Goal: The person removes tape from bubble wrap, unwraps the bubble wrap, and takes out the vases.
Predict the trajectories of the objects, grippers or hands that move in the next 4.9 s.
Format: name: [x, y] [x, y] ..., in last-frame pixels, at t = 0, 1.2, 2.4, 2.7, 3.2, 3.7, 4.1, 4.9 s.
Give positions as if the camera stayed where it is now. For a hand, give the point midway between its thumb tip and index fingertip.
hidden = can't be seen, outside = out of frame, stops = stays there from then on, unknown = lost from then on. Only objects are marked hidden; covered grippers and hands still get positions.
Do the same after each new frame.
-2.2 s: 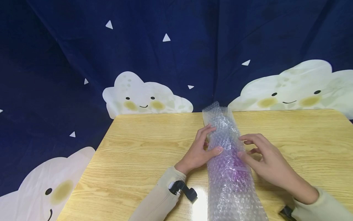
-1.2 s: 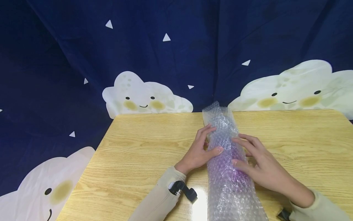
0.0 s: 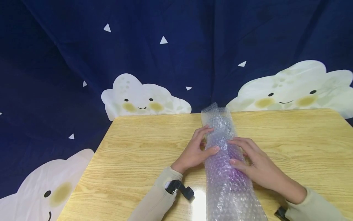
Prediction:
left hand: [218, 137] [214, 138] [210, 136] [209, 136] [209, 136] [209, 136] [206, 137] [203, 138]

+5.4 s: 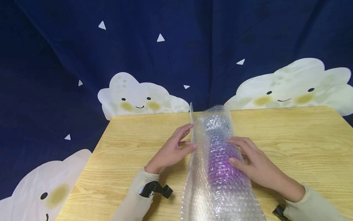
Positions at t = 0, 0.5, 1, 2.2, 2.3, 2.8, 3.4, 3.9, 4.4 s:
clear bubble wrap sheet: [217, 165] [213, 166] [210, 167] stops
left hand: [197, 135] [191, 136] [182, 143] [209, 158] [213, 157] [213, 149] [206, 142] [202, 138] [199, 136]

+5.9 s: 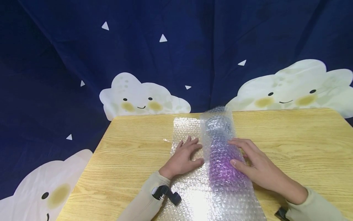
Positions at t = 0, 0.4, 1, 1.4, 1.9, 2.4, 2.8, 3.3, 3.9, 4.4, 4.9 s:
right hand: [230, 151] [231, 151] [231, 150] [231, 150] [232, 150] [233, 149] [234, 149] [234, 149] [236, 148] [238, 149] [239, 150]

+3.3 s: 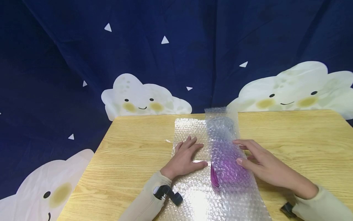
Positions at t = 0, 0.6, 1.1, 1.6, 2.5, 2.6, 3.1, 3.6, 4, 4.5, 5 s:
right hand: [235, 150] [237, 150] [239, 150] [240, 151] [243, 152] [243, 152] [245, 151] [245, 152] [244, 152] [245, 152] [242, 154]

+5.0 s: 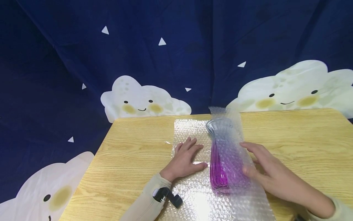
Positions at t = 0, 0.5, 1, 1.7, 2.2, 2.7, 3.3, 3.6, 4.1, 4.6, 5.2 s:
right hand: [242, 156] [240, 160] [237, 162] [237, 161] [237, 163] [238, 163] [239, 165] [240, 164] [241, 165] [243, 164] [245, 162]

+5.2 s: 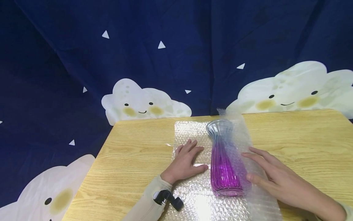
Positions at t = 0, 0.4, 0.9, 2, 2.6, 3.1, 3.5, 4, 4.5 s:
right hand: [245, 164] [247, 163] [246, 166] [251, 167] [252, 165] [254, 162] [255, 160] stops

